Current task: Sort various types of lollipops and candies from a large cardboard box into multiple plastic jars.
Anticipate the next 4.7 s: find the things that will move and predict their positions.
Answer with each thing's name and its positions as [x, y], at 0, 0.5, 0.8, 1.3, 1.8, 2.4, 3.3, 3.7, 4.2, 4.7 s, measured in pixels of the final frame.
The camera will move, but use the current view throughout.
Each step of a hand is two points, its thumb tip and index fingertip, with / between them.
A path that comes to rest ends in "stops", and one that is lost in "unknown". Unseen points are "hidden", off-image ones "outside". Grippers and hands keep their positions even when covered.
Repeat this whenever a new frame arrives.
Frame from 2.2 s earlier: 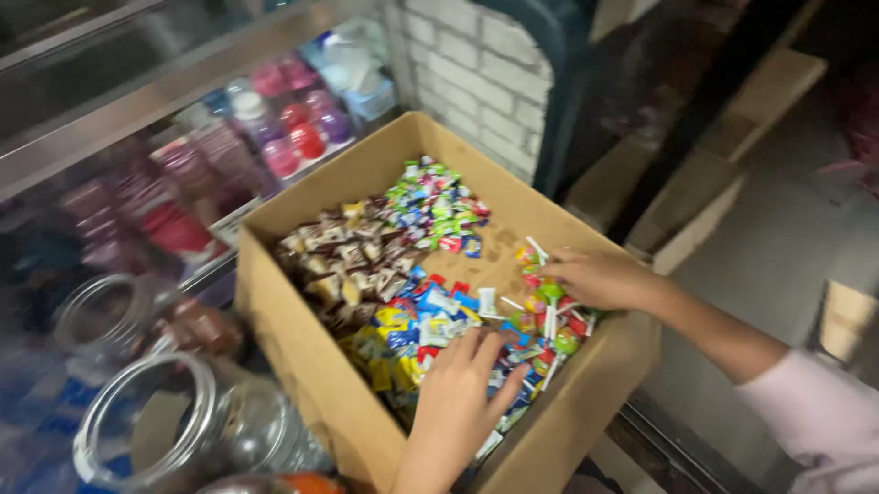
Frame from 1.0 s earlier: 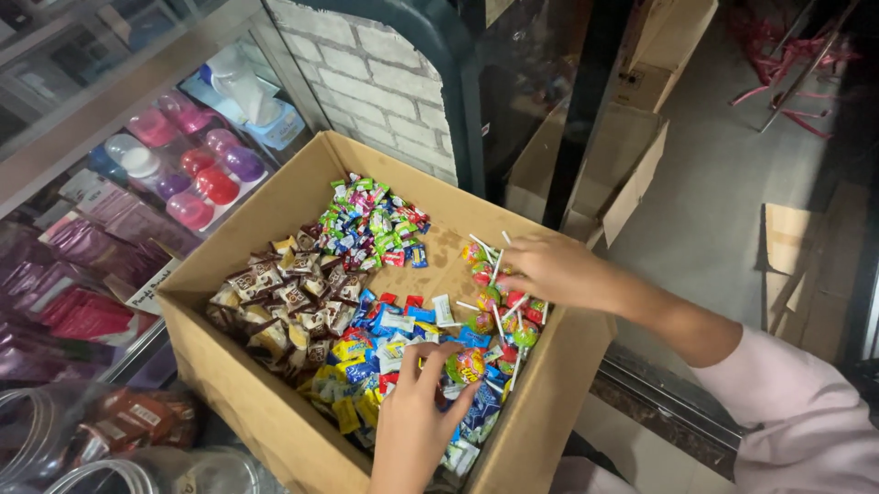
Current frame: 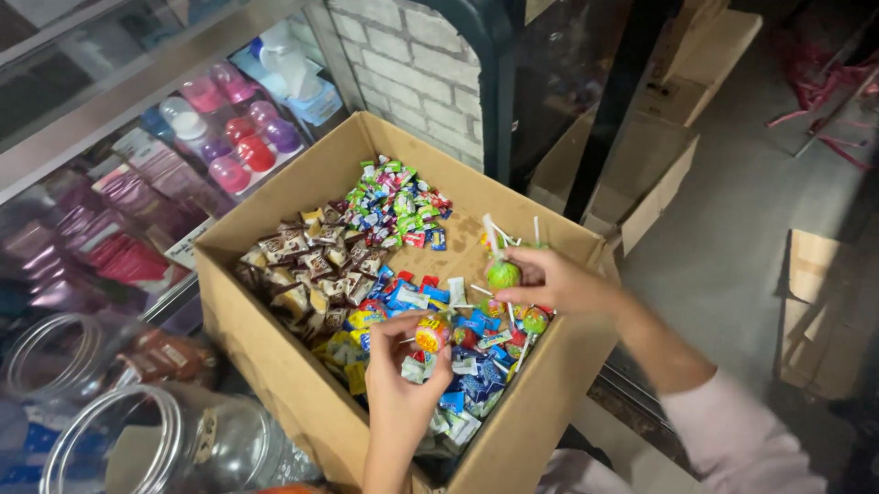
green and orange lollipop: [433, 333] [326, 468] outside hidden hidden hidden hidden hidden hidden hidden
green and orange lollipop: [503, 274] [488, 296] [483, 305] [473, 325] [487, 338] [486, 345] [489, 360] [485, 337] [486, 333] [477, 349]
green and orange lollipop: hidden hidden hidden hidden [533, 253] [533, 253] [533, 253] [530, 243] [525, 234] [535, 261]
left hand: [449, 351]/[418, 325] [338, 486]/[297, 468] outside [419, 444]/[405, 416] [491, 365]/[477, 321] [495, 364]/[480, 327] [499, 379]/[480, 342] [498, 355]/[475, 322] [497, 355]/[476, 320] [490, 366]/[465, 336]
right hand: [501, 298]/[485, 271] [490, 303]/[467, 298] [484, 314]/[460, 306] [477, 344]/[462, 303] [491, 362]/[475, 310] [536, 266]/[532, 243] [520, 247]/[520, 226] [540, 238]/[531, 228] [539, 219]/[530, 215] [532, 235]/[525, 226]

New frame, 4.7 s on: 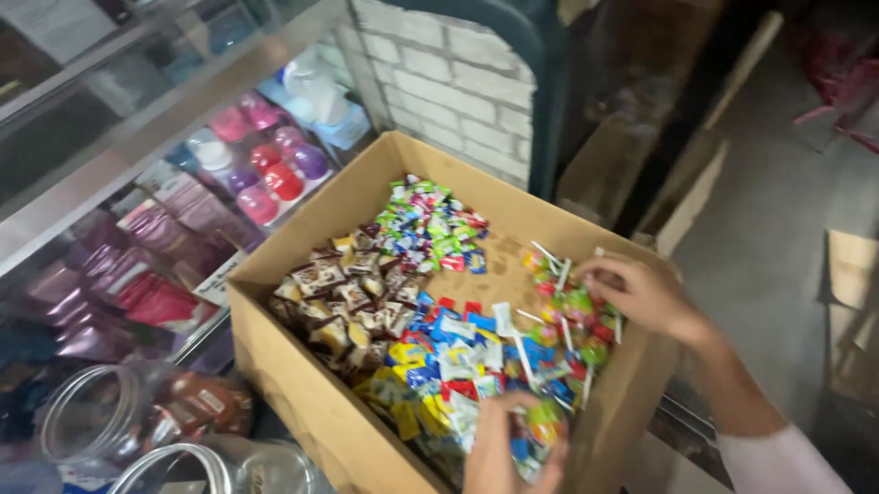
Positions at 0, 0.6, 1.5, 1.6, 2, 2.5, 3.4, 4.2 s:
green and orange lollipop: [545, 421] outside outside outside hidden hidden hidden hidden
green and orange lollipop: [580, 305] [504, 359] outside outside outside outside outside hidden
green and orange lollipop: hidden hidden hidden hidden hidden hidden [492, 378] outside
left hand: [558, 440]/[529, 405] outside outside outside outside outside outside outside
right hand: [588, 287]/[579, 276] [522, 360]/[506, 347] outside outside outside [493, 399]/[474, 380] [505, 403]/[468, 370] outside

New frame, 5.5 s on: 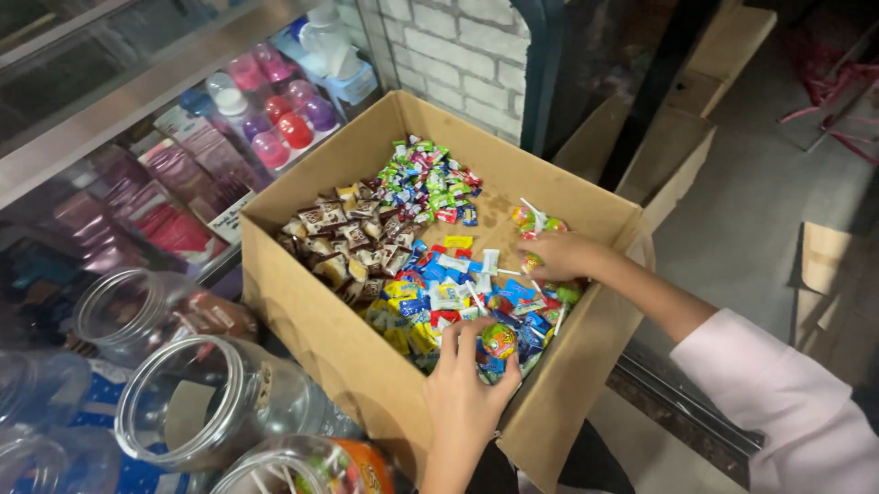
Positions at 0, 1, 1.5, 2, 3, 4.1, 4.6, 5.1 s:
green and orange lollipop: [499, 340] [426, 476] hidden hidden hidden hidden hidden hidden
green and orange lollipop: [532, 263] [523, 279] [509, 300] [496, 412] hidden hidden hidden hidden
red lollipop: hidden hidden hidden hidden hidden [520, 325] [508, 323] [498, 315]
left hand: [516, 357]/[489, 324] [430, 491]/[389, 463] [379, 489]/[361, 470] [507, 445]/[498, 414] [512, 342]/[504, 325] [536, 334]/[507, 306] [527, 330]/[494, 311] [520, 324]/[487, 297]
right hand: [530, 279]/[523, 255] [545, 289]/[523, 263] [532, 308]/[519, 277] [551, 407]/[527, 353] [553, 272]/[547, 253] [533, 276]/[525, 292] [548, 269]/[537, 250] [537, 259]/[525, 256]

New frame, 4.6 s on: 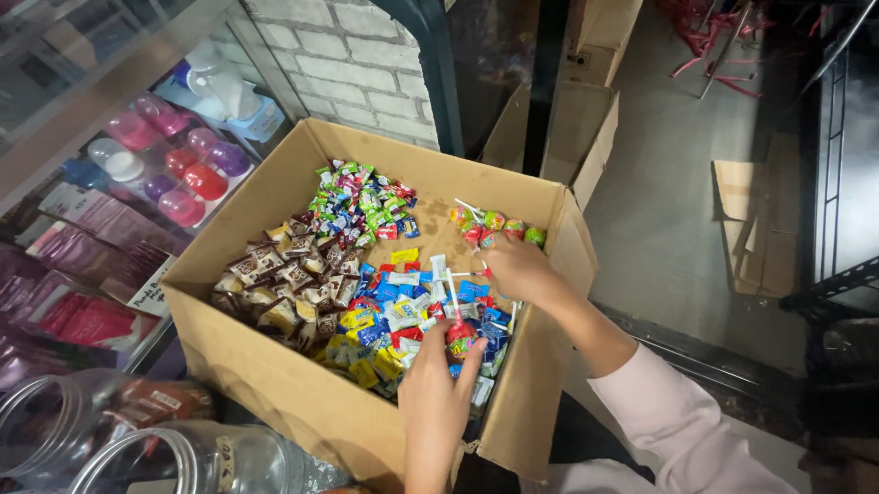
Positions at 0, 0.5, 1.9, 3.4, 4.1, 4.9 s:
red lollipop: hidden [453, 278] [514, 378] hidden hidden hidden
red lollipop: hidden hidden [479, 268] [479, 268] [472, 273] [466, 348]
left hand: [479, 340]/[445, 326] [471, 336]/[435, 314] [533, 410]/[502, 365] [468, 348]/[457, 324] [472, 348]/[456, 328] [462, 347]/[457, 342]
right hand: [494, 271]/[481, 254] [479, 265]/[467, 264] [561, 295]/[542, 310] [478, 284]/[465, 255] [486, 287]/[490, 286] [471, 312]/[475, 322]

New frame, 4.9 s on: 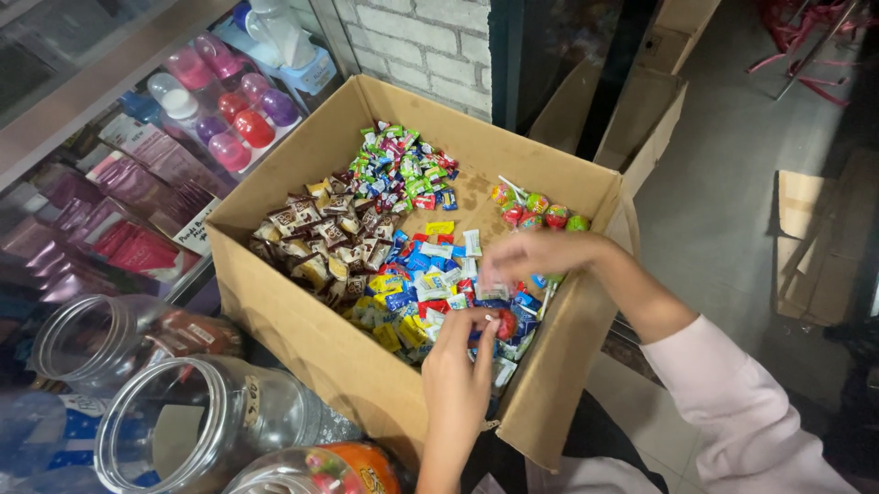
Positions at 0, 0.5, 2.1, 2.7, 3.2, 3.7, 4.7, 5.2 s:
red lollipop: [501, 324] [499, 325] outside outside hidden hidden hidden hidden
red lollipop: hidden hidden [496, 256] [472, 360] outside [281, 480] stops
green lollipop: hidden hidden [529, 223] [529, 223] [529, 223] [529, 223] [505, 245] [464, 306]
left hand: [493, 324]/[488, 319] [484, 323]/[477, 319] outside [490, 391]/[453, 357] outside [494, 348]/[476, 322] [489, 310]/[470, 293] [482, 305]/[457, 288]
right hand: [503, 290]/[505, 301] [536, 256]/[519, 231] [493, 289]/[491, 251] [496, 389]/[490, 307] [502, 368]/[496, 286] [514, 271]/[500, 245] [489, 226]/[490, 224] [460, 226]/[449, 227]

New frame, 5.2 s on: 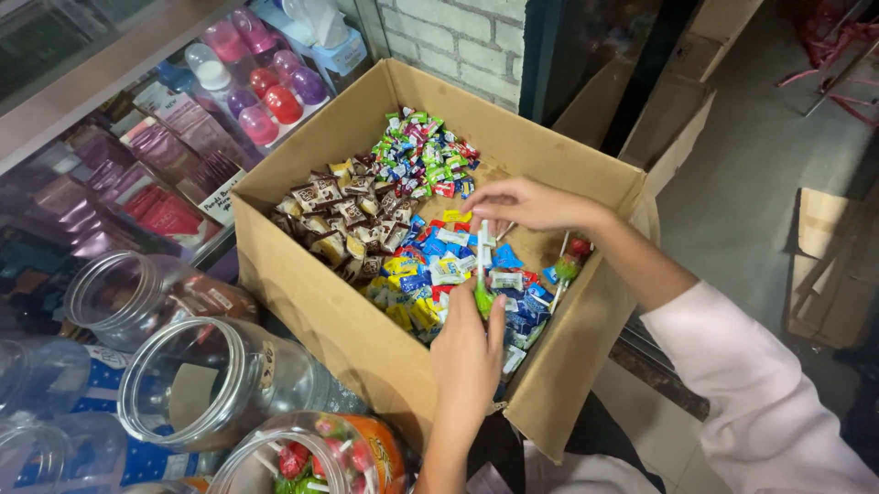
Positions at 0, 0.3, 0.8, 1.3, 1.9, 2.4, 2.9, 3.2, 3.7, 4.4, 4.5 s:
green lollipop: [485, 301] [487, 299] [486, 302] [487, 298] [535, 338] [287, 488] [321, 491] [321, 491] hidden hidden hidden
red lollipop: hidden hidden [542, 242] [512, 250] [594, 302] [557, 339] [562, 369] [509, 401] hidden hidden hidden
left hand: [502, 300]/[477, 282] [504, 299]/[475, 279] [504, 303]/[475, 281] [507, 297]/[476, 276] [549, 341]/[541, 306] [314, 457]/[278, 448] [578, 404]/[541, 353] [522, 412]/[482, 381] [390, 431]/[339, 409] [534, 296]/[522, 282] [530, 297]/[517, 285]
right hand: [482, 220]/[470, 221] [529, 219]/[519, 210] [554, 244]/[545, 239] [514, 252]/[509, 239] [610, 290]/[598, 278] [574, 331]/[563, 322] [572, 350]/[563, 335] [588, 345]/[569, 321] [588, 315]/[568, 309] [539, 217]/[531, 204] [520, 209]/[512, 189]

